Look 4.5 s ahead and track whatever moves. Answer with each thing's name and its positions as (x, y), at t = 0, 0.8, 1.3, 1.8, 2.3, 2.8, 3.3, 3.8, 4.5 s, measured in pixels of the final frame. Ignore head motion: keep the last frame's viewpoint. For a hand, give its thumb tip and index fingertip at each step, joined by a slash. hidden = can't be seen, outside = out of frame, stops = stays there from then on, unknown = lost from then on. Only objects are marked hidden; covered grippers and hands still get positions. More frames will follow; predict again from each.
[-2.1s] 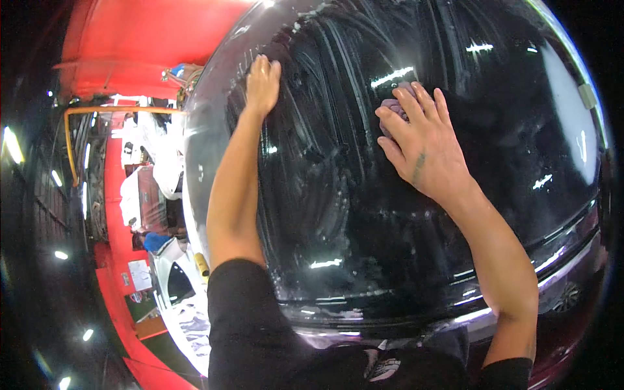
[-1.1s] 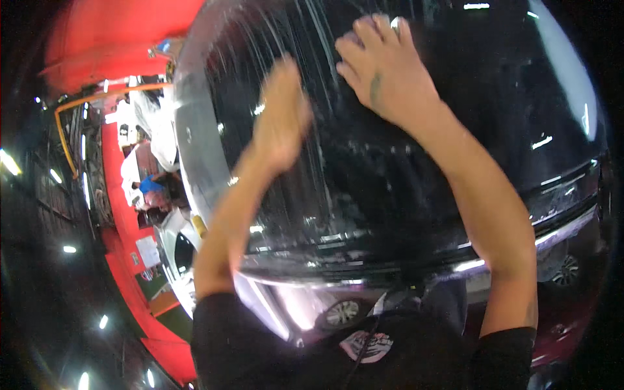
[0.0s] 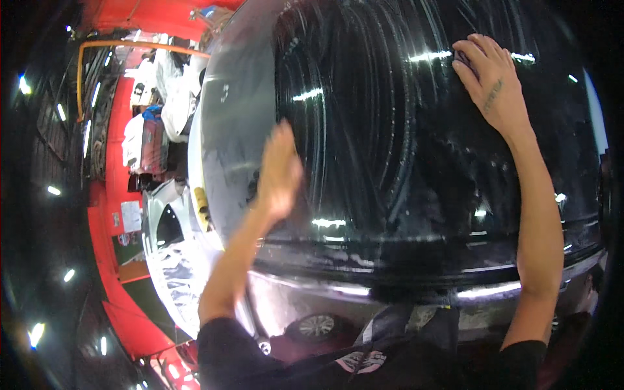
purple cloth: (468, 58) (467, 57) (461, 58) (472, 61) (466, 56) (462, 55) (457, 61) stops
gray sandpaper with yellow backing: (283, 136) (264, 41) (251, 45) (287, 142) (293, 183) (302, 94) (302, 62) (303, 33) (312, 8)
left hand: (296, 158)/(286, 127) (262, 54)/(260, 45) (268, 50)/(263, 41) (306, 163)/(291, 127) (315, 196)/(303, 157) (319, 115)/(308, 83) (295, 29)/(286, 22) (333, 50)/(320, 32) (331, 15)/(318, 3)
right hand: (462, 61)/(461, 42) (453, 59)/(451, 38) (461, 65)/(460, 47) (468, 66)/(468, 46) (462, 67)/(461, 46) (460, 64)/(459, 43) (453, 68)/(448, 47) (453, 65)/(449, 46) (445, 66)/(444, 47)

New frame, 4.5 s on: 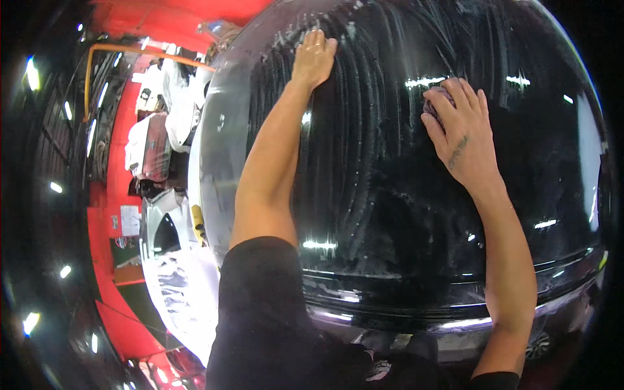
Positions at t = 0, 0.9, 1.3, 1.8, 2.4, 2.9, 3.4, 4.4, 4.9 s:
purple cloth: (438, 105) (444, 97) (442, 96) (431, 95) (448, 103) (460, 107) (461, 103) (469, 90) (449, 119)
gray sandpaper with yellow backing: (316, 42) (366, 228) (364, 25) (306, 26) (260, 83) (274, 186) (274, 192) (246, 220) (243, 245)
left hand: (333, 51)/(323, 36) (377, 252)/(390, 213) (371, 40)/(362, 22) (328, 32)/(321, 21) (272, 94)/(266, 80) (287, 198)/(279, 169) (287, 203)/(279, 172) (261, 222)/(247, 210) (253, 241)/(241, 235)
right hand: (429, 112)/(431, 92) (430, 110)/(436, 92) (426, 113)/(431, 94) (425, 116)/(429, 95) (449, 114)/(447, 94) (459, 116)/(459, 95) (459, 111)/(459, 91) (464, 90)/(462, 73) (466, 84)/(465, 64)

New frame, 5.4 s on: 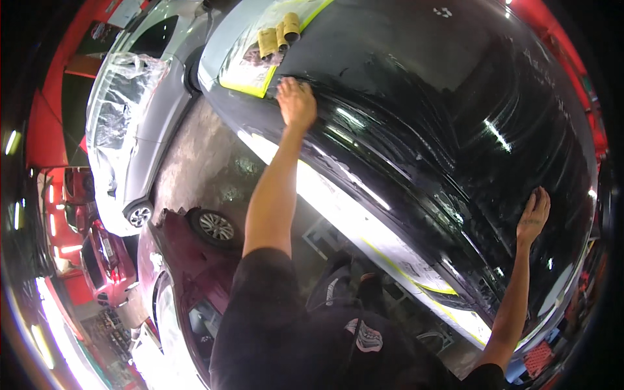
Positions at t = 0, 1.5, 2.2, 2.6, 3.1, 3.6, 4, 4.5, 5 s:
purple cloth: (534, 200) (539, 215) (540, 216) (543, 218) stops
gray sandpaper with yellow backing: (293, 89) (276, 70) (270, 71) (263, 74) (307, 41) (379, 97) stops
left hand: (310, 88)/(295, 78) (278, 60)/(288, 63) (272, 54)/(273, 55) (264, 62)/(265, 62) (312, 45)/(305, 35) (282, 54)/(267, 67) (289, 63)/(270, 74) (282, 71)/(262, 85) (281, 81)/(261, 94)
right hand: (536, 197)/(543, 189) (540, 210)/(547, 204) (542, 211)/(549, 204) stops

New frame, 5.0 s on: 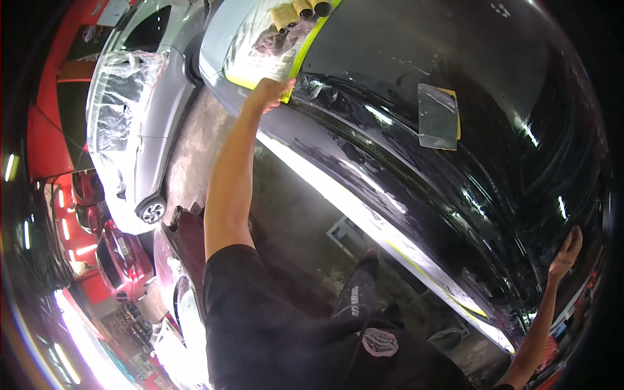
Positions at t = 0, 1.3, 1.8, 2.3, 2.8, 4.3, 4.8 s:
purple cloth: (570, 240) (568, 231) (569, 230) (569, 230) (570, 227) stops
gray sandpaper with yellow backing: (439, 117) (425, 116) (340, 99) (311, 81) (323, 65) (323, 83) (344, 83)
left hand: (297, 79)/(273, 95) (436, 140)/(432, 108) (347, 99)/(330, 85) (327, 83)/(316, 75) (341, 71)/(328, 61) (354, 88)/(341, 78) (359, 94)/(347, 78)
right hand: (573, 234)/(578, 225) (570, 224)/(576, 217) (569, 226)/(576, 219) (570, 224)/(576, 217) (570, 224)/(576, 217) (567, 224)/(574, 217) (568, 220)/(574, 212)

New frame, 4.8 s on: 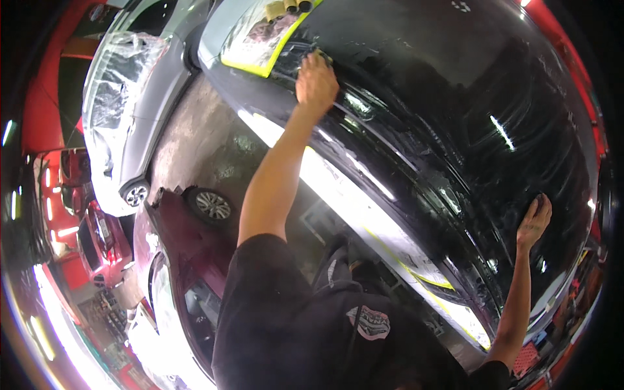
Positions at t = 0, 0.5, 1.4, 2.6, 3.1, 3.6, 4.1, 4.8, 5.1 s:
purple cloth: (538, 205) (540, 204) (545, 212) (543, 201) (541, 196) (541, 194) (542, 189) (548, 201) (543, 196)
gray sandpaper with yellow backing: (317, 62) (267, 89) (263, 82) (343, 137) (398, 169) (382, 180) (398, 201) (373, 156) (361, 143)
left hand: (328, 71)/(320, 59) (276, 96)/(264, 86) (269, 85)/(264, 77) (363, 145)/(342, 128) (409, 182)/(402, 156) (395, 187)/(364, 160) (414, 207)/(394, 193) (385, 161)/(365, 142) (374, 148)/(357, 130)
right hand: (536, 199)/(544, 193) (538, 201)/(545, 195) (542, 202)/(549, 196) (540, 197)/(548, 190) (537, 191)/(545, 184) (538, 187)/(546, 180) (538, 184)/(547, 178) (546, 195)/(553, 188) (539, 191)/(546, 184)

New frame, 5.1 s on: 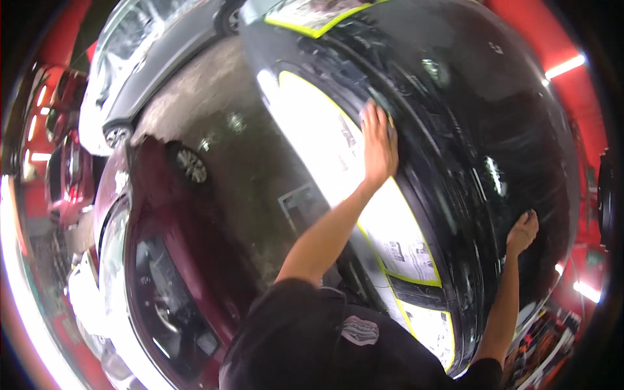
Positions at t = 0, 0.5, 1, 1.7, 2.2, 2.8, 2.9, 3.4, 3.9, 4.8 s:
purple cloth: (527, 218) (511, 188) (497, 157) (497, 156) (494, 163) (462, 70) (480, 93) (484, 106) (490, 108) (491, 115)
gray sandpaper with yellow backing: (380, 120) (382, 54) (388, 18) (370, 25) (393, 46) (414, 48) (420, 24) (398, 26) (369, 26) (366, 26)
left hand: (391, 128)/(380, 107) (393, 69)/(393, 54) (394, 22)/(395, 15) (377, 31)/(375, 23) (398, 62)/(405, 48) (420, 67)/(425, 51) (425, 40)/(428, 28) (404, 38)/(407, 27) (372, 38)/(378, 26) (369, 38)/(375, 27)
right hand: (525, 212)/(532, 209) (510, 184)/(518, 179) (493, 157)/(501, 148) (493, 155)/(501, 148) (490, 159)/(497, 155) (460, 66)/(462, 65) (473, 88)/(478, 85) (480, 104)/(489, 100) (484, 106)/(491, 102) (489, 115)/(496, 109)

